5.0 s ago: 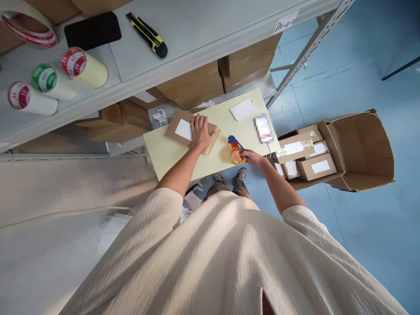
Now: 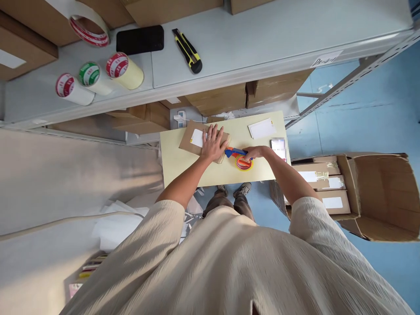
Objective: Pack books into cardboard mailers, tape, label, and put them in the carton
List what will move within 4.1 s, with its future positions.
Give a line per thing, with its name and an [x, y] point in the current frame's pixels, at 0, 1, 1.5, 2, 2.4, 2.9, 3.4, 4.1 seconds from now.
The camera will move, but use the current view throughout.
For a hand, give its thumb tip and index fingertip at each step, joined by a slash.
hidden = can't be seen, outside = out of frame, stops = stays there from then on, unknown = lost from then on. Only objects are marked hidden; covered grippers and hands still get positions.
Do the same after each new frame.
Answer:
small taped cardboard mailer: [203, 142] [201, 144] [205, 149] [204, 151] [206, 149] stops
orange and blue tape dispenser: [240, 157] [249, 156] [253, 144] [254, 78] [257, 33] stops
left hand: [227, 141]/[223, 127] [223, 136]/[215, 123] [205, 148]/[207, 134] [199, 153]/[204, 144] [200, 152]/[204, 141] [199, 152]/[201, 140] [190, 145]/[184, 134] [190, 152]/[185, 142]
right hand: [246, 164]/[242, 158] [251, 167]/[255, 158] [257, 142]/[263, 147] [256, 90]/[265, 84] [262, 45]/[266, 25] [231, 124]/[227, 119] [221, 137]/[227, 130] [223, 143]/[230, 139]

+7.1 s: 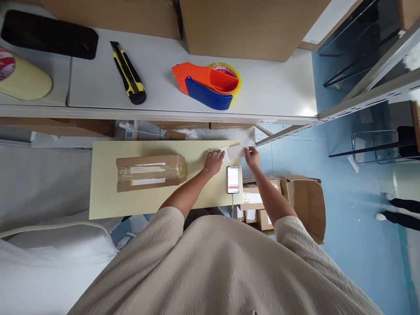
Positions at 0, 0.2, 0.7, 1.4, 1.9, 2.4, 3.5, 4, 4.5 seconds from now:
white shipping label: [236, 152] [236, 153] [246, 154] [189, 154] [106, 186] [62, 211] [96, 208] [79, 204] [53, 196]
left hand: [220, 162]/[224, 152] [220, 162]/[224, 151] [220, 163]/[224, 153] [194, 164]/[191, 166] [104, 201]/[127, 189] [34, 223]/[79, 206] [83, 212]/[106, 203] [83, 202]/[93, 201] [26, 214]/[25, 218]
right hand: [245, 148]/[246, 151] [244, 149]/[245, 153] [253, 152]/[254, 157] [198, 172]/[194, 166] [113, 198]/[126, 185] [57, 217]/[81, 202] [88, 209]/[108, 197] [59, 214]/[95, 199] [61, 188]/[93, 181]

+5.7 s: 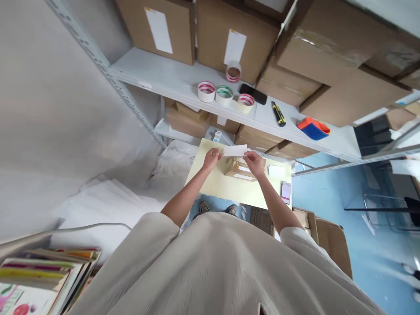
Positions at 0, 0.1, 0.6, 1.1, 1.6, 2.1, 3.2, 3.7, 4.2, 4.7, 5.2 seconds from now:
small taped cardboard mailer: [243, 168] [243, 168] [243, 168] [243, 168] [247, 165] [246, 165] [302, 208] [327, 254] [301, 255] [288, 238] [284, 234]
white shipping label: [235, 151] [244, 153] [256, 161] [252, 165] [252, 164] [252, 165] [308, 210] [330, 256] [303, 256] [290, 239] [285, 234]
left hand: [221, 150]/[219, 153] [230, 152]/[226, 152] [241, 164]/[240, 162] [239, 166]/[241, 167] [247, 175]/[245, 159] [237, 167]/[229, 156] [284, 195]/[290, 183] [307, 241]/[311, 226] unknown
right hand: [244, 155]/[244, 155] [249, 158]/[250, 157] [260, 167]/[258, 167] [257, 170]/[253, 168] [251, 171]/[253, 161] [256, 168]/[257, 169] [309, 221]/[302, 224] [335, 269]/[326, 264] [314, 265]/[312, 263] [296, 243]/[294, 238] [290, 236]/[290, 234]

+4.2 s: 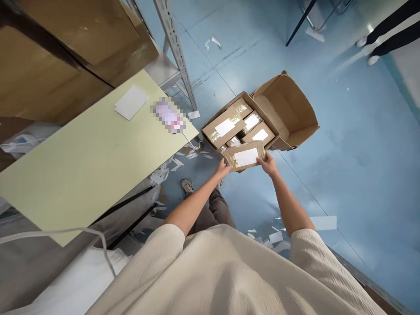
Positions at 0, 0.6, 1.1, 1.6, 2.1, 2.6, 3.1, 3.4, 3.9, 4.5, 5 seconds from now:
small taped cardboard mailer: [245, 157] [235, 148] [233, 146] [234, 147] [231, 153] stops
white shipping label: [245, 157] [236, 149] [234, 146] [235, 147] [231, 152] stops
right hand: [256, 156]/[259, 151] [244, 145]/[244, 140] [241, 141]/[242, 137] [244, 140]/[246, 139] [197, 143]/[199, 141] [85, 201]/[99, 190] [31, 256]/[51, 238] [41, 310]/[58, 287] outside outside outside

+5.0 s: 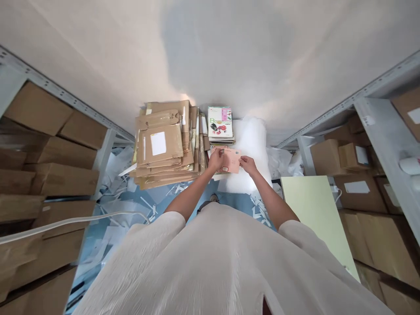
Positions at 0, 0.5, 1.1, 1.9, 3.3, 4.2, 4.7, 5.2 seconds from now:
small pink book: [230, 161] [289, 189] [323, 238] [318, 229] [322, 233] [319, 238] [315, 225] [312, 224]
left hand: [223, 157]/[224, 152] [283, 179]/[285, 182] [317, 226]/[316, 230] [309, 221]/[309, 224] [321, 228]/[319, 227] unknown

